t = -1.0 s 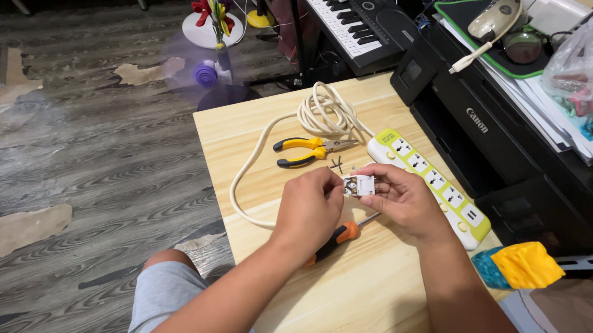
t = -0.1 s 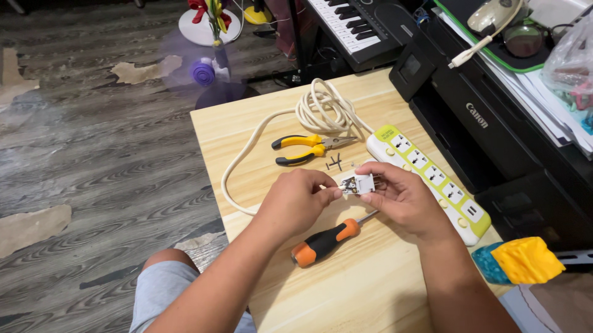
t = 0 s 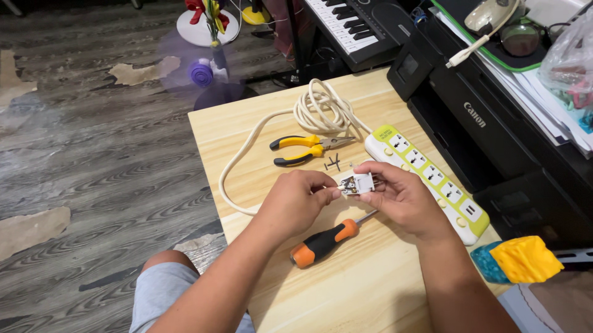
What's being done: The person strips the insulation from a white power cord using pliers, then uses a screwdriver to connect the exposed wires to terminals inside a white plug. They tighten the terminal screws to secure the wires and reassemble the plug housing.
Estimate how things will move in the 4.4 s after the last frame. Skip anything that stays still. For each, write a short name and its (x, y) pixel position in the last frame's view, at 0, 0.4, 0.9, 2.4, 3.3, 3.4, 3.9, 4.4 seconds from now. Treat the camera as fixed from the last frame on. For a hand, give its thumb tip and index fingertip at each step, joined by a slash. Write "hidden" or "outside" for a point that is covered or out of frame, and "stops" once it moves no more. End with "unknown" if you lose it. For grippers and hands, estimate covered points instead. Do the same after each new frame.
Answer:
left hand: (340, 192)/(335, 189) (339, 194)/(337, 192) (341, 193)/(340, 189) (341, 180)/(336, 189) (343, 189)/(337, 193) (344, 193)/(339, 195) stops
right hand: (365, 197)/(356, 172) (364, 199)/(354, 174) (363, 199)/(354, 174) (363, 176)/(356, 163) (359, 183)/(357, 168) (359, 184)/(357, 170) (359, 191)/(353, 168) (360, 189)/(355, 167)

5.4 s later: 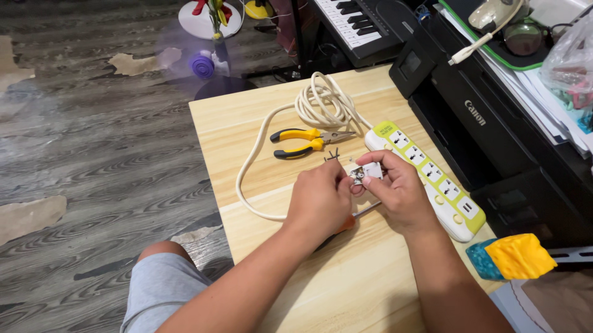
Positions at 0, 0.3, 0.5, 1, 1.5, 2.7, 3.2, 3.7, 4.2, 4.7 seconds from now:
open white plug: (367, 173) (368, 174) (367, 175) (369, 177) (367, 178) (361, 182) (360, 184) (364, 185) (361, 184) (354, 178)
left hand: (349, 179)/(343, 182) (351, 182)/(345, 184) (350, 182)/(344, 176) (355, 186)/(348, 190) (352, 186)/(343, 189) (345, 187)/(340, 190) (345, 189)/(337, 189) (348, 193)/(344, 194) (342, 189)/(342, 191) (340, 185)/(337, 193)
right hand: (365, 179)/(359, 163) (367, 181)/(358, 166) (378, 187)/(365, 164) (379, 188)/(366, 167) (375, 189)/(362, 168) (360, 195)/(355, 173) (356, 195)/(356, 174) (358, 193)/(360, 178) (354, 200)/(355, 175) (355, 189)/(354, 164)

